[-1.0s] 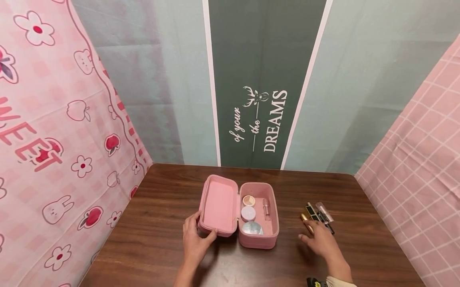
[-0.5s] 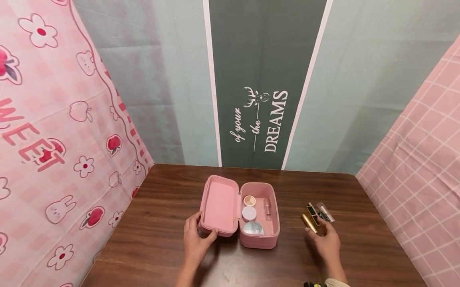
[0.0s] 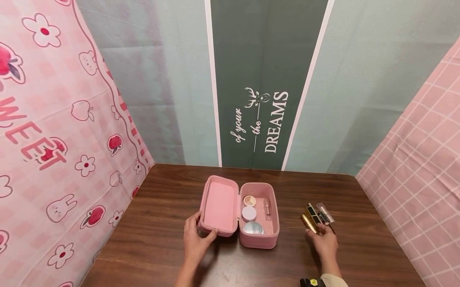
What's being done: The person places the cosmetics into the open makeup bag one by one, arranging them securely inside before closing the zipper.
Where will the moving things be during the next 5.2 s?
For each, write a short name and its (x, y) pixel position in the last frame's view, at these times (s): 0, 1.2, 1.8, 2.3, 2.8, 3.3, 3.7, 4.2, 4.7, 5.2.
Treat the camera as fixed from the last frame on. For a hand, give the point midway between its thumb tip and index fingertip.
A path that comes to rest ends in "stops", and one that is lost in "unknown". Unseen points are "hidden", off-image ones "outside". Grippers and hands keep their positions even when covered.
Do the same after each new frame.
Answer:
gold cylindrical lipstick tube: (309, 223) (307, 223) (306, 221) (302, 213) (299, 208) (291, 199) (287, 197) (280, 195) (272, 195) (264, 196)
right hand: (320, 231) (317, 234) (315, 232) (310, 223) (307, 219) (301, 210) (296, 206) (290, 205) (282, 206) (273, 207)

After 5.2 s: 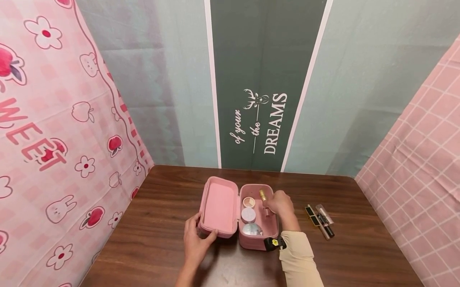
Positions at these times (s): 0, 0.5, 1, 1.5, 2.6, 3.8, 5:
gold cylindrical lipstick tube: (263, 197) (260, 202) (257, 207) stops
right hand: (272, 208) (268, 201) (267, 204) (259, 211) (282, 219) (303, 230) (320, 227)

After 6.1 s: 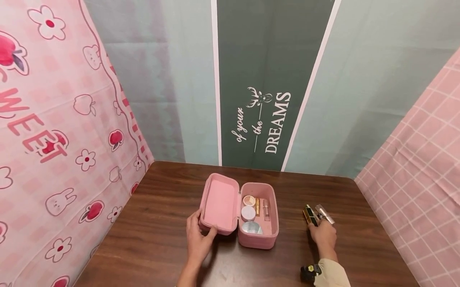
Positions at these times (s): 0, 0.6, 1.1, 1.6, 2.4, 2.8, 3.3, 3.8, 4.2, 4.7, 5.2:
black and gold square lipstick: (310, 214) (311, 215) (302, 212) (293, 210) (277, 200) (270, 196) (262, 196) (262, 199) (263, 213) stops
right hand: (321, 227) (321, 228) (313, 226) (305, 222) (289, 211) (279, 208) (271, 204) (269, 202) (270, 202) (265, 215) (266, 218)

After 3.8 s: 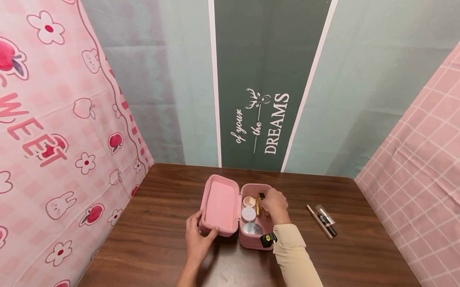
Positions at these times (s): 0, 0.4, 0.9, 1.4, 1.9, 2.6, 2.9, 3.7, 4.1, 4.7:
black and gold square lipstick: (262, 200) (263, 214) stops
right hand: (269, 203) (270, 202) (265, 216) (266, 218) (280, 223) (294, 226) (302, 226) (320, 234) (328, 236) (338, 236)

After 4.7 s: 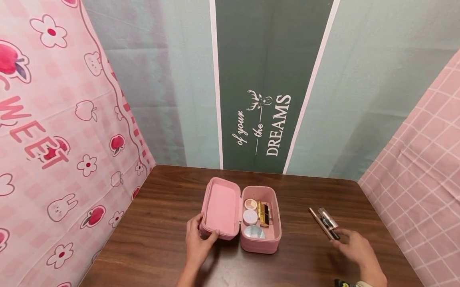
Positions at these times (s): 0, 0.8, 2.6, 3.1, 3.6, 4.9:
black cosmetic tube: (331, 230) (331, 228) (327, 228) (328, 224) (321, 229) (302, 220)
right hand: (341, 239) (347, 233) (343, 241) (344, 235) (334, 243) (312, 233)

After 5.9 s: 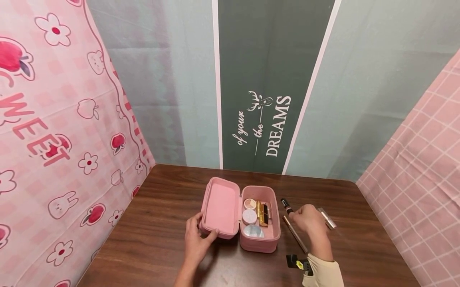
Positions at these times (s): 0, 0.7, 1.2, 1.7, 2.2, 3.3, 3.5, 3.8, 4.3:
black cosmetic tube: (287, 206) (275, 201) (269, 197) (269, 212) (268, 228) stops
right hand: (299, 223) (287, 214) (280, 205) (279, 206) (279, 208) (282, 220) (285, 224) (293, 227) (302, 235)

